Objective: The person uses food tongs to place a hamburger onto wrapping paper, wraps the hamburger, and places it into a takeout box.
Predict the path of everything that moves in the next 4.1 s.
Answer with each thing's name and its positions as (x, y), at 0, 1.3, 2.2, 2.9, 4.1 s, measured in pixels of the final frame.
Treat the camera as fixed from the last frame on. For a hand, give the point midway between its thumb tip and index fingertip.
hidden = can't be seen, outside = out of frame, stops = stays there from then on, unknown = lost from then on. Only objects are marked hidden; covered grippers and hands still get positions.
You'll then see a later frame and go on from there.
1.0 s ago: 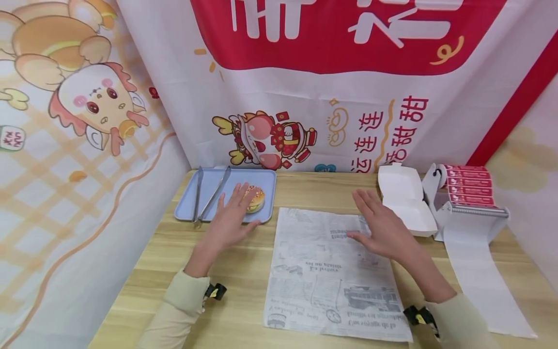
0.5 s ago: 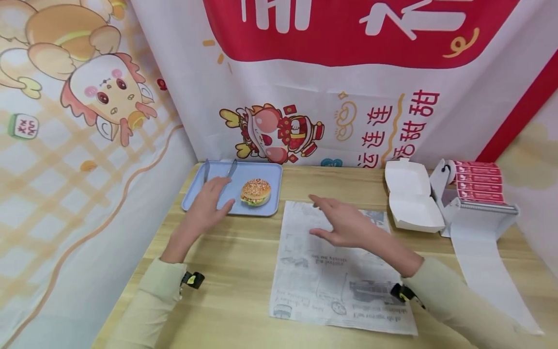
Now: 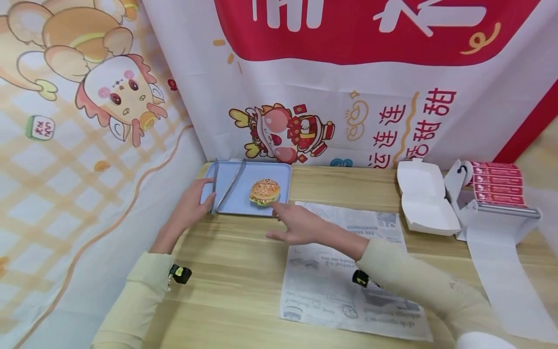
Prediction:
metal food tongs: (222, 187) (224, 181) (226, 179) (222, 180) (241, 176)
left hand: (210, 187) (195, 186) stops
right hand: (262, 220) (222, 190) (226, 188) (216, 184) (247, 190)

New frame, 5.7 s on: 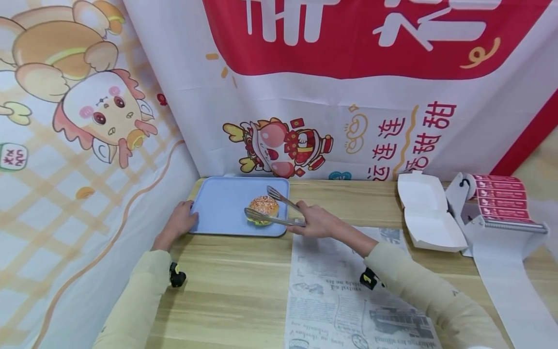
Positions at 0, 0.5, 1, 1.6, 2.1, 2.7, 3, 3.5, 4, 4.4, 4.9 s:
metal food tongs: (282, 211) (283, 215) (285, 215) (303, 219) (322, 229) (344, 244) (355, 254) (371, 266) (386, 280) stops
sesame bun hamburger: (262, 210) (262, 209) (264, 208) (278, 212) (295, 221) (317, 233) (326, 242) (343, 255) (355, 269) (358, 272) (358, 273)
right hand: (288, 217) (288, 221) (293, 219) (310, 224) (327, 234) (351, 249) (364, 258) (385, 270) (399, 283) stops

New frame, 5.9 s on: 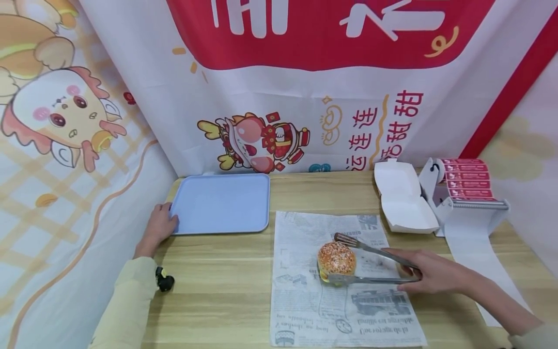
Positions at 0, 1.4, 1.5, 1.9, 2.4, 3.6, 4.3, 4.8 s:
metal food tongs: (373, 266) (309, 234) (305, 231) (285, 226) (259, 208) (236, 196) stops
right hand: (383, 268) (319, 238) (315, 236) (295, 230) (270, 215) (235, 200) stops

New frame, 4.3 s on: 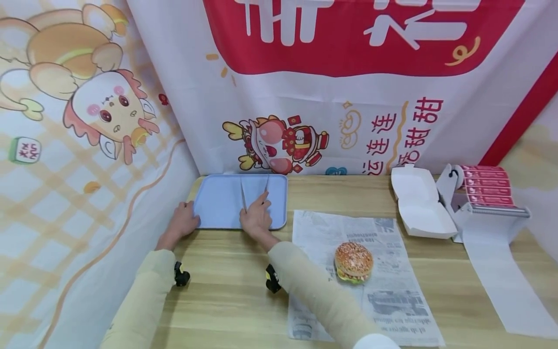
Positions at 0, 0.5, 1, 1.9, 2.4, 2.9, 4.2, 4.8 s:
sesame bun hamburger: (353, 263) (353, 263) (353, 263) (353, 263) (342, 249) (339, 247) (339, 252) (338, 254)
newsprint wrapping paper: (357, 274) (357, 274) (357, 274) (355, 273) (344, 264) (341, 263) (343, 269) (343, 269)
left hand: (191, 207) (192, 209) (212, 202) (294, 241) (294, 241) (293, 239) (317, 246) (331, 250)
right hand: (253, 199) (253, 200) (257, 178) (319, 218) (324, 207) (324, 210) (331, 229) (374, 265)

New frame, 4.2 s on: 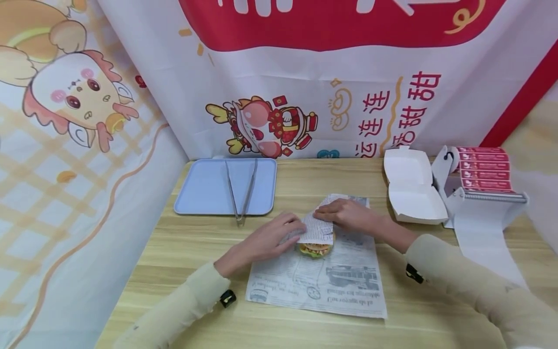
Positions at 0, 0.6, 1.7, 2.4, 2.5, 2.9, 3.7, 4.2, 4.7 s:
newsprint wrapping paper: (321, 260) (322, 260) (308, 244) (306, 248) (307, 248) (313, 254) (316, 256) stops
left hand: (299, 235) (312, 239) (309, 239) (298, 242) (298, 243) (289, 238) (308, 236) (302, 229) (304, 208)
right hand: (315, 218) (356, 255) (324, 220) (309, 228) (309, 229) (302, 237) (316, 234) (310, 238) (311, 235)

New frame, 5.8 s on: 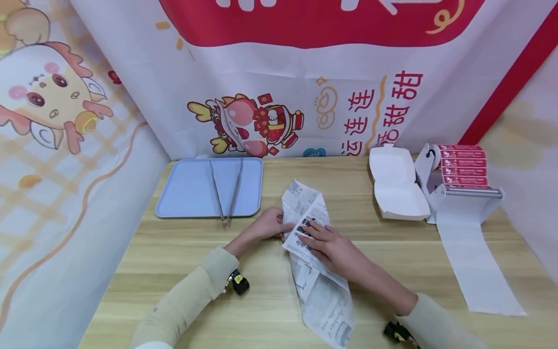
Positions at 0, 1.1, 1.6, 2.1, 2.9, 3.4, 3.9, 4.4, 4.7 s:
left hand: (289, 226) (297, 196) (305, 189) (313, 184) (325, 212) (321, 198) (292, 190) (298, 207) (300, 205)

